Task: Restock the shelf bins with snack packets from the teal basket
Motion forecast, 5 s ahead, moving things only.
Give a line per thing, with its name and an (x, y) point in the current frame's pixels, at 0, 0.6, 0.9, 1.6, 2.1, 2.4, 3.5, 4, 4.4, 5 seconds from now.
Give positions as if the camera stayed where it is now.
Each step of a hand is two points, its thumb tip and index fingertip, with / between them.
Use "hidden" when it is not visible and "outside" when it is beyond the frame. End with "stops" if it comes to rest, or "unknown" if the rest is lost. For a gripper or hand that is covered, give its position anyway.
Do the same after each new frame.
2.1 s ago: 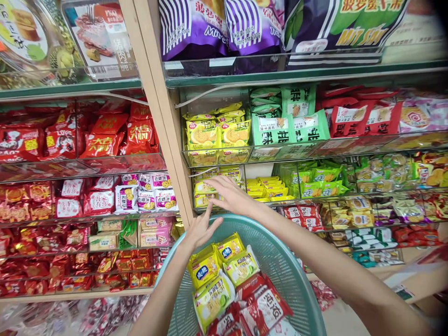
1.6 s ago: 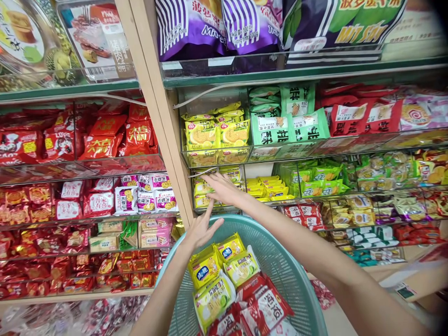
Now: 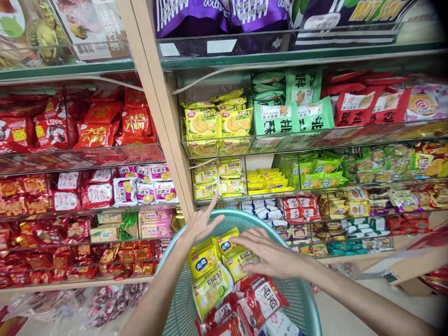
yellow lemon biscuit packet: hidden hidden hidden hidden hidden (215, 187) (223, 217) (230, 242) (228, 241) (228, 245)
left hand: (222, 215)/(215, 194) (222, 222)/(221, 210) (222, 222)/(220, 213) stops
right hand: (245, 269)/(229, 239) (232, 195)/(224, 183) (227, 179)/(221, 171) (235, 170)/(227, 161) (208, 192)/(203, 183) (206, 194)/(202, 184) (229, 222)/(220, 205) (234, 243)/(230, 234) (229, 242)/(224, 235) (228, 246)/(224, 239)

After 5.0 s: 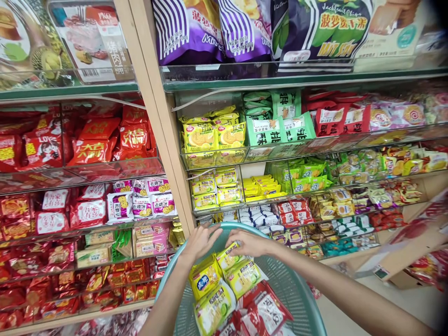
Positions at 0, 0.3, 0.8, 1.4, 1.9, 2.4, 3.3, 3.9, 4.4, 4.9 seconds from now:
teal plastic basket: (242, 295) (241, 292) (239, 286) (238, 283) (239, 286) (239, 287) (240, 290) (239, 291) (240, 292) (241, 295)
yellow lemon biscuit packet: hidden hidden hidden hidden hidden hidden hidden hidden (228, 175) (227, 228)
right hand: (230, 257)/(226, 250) (225, 229)/(223, 224) (204, 187)/(203, 174) (201, 185)/(202, 172) (225, 185)/(223, 172) (229, 181)/(225, 172) (228, 179)/(221, 170) (229, 178)/(221, 168) (231, 176)/(224, 170) (227, 238)/(219, 223)

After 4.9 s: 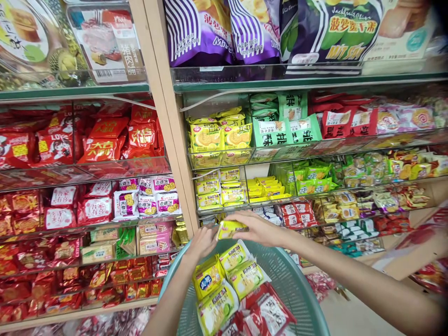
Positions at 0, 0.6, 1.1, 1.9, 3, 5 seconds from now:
yellow lemon biscuit packet: (232, 228) (236, 255) (234, 259) (240, 251) stops
yellow lemon biscuit packet: hidden hidden hidden hidden (212, 182) (208, 282)
right hand: (232, 238)/(224, 222) (239, 262)/(229, 248) (236, 262)/(228, 255) (214, 194)/(209, 184) (210, 191)/(207, 181) (214, 290)/(207, 276)

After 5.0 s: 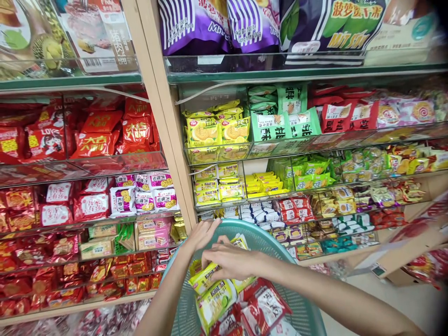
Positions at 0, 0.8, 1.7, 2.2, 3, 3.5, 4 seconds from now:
right hand: (212, 283)/(204, 270) (208, 282)/(203, 271) (209, 267)/(207, 259) (226, 179)/(221, 173) (229, 194)/(226, 183) (229, 195)/(228, 185) (230, 194)/(228, 189)

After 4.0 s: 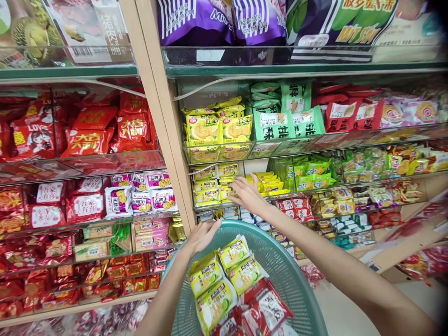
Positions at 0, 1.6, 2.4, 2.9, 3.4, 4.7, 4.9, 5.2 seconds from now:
yellow lemon biscuit packet: (228, 191) (229, 229) (237, 253) stops
right hand: (230, 194)/(229, 189) (230, 232)/(225, 227) (236, 257)/(232, 247) (236, 254)/(228, 246) (237, 257)/(229, 248) (224, 173)/(219, 168) (221, 171)/(218, 169) (223, 177)/(217, 174)

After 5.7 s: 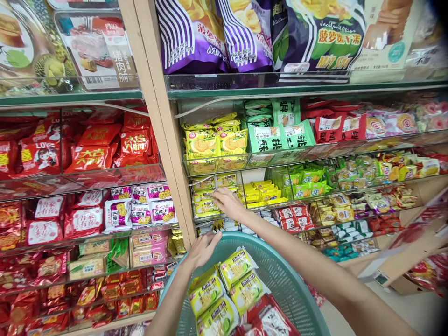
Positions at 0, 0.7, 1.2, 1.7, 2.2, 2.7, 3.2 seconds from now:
teal plastic basket: (244, 303) (246, 307) (246, 308) (247, 309) (247, 311) (247, 313) (245, 310)
yellow lemon biscuit packet: (205, 197) (205, 197) (205, 197) (207, 200) (227, 253) (251, 296) (251, 300)
right hand: (215, 200)/(209, 198) (207, 211)/(205, 202) (207, 211)/(206, 205) (209, 203)/(207, 199) (229, 254)/(225, 243) (252, 303)/(244, 287) (253, 304)/(244, 292)

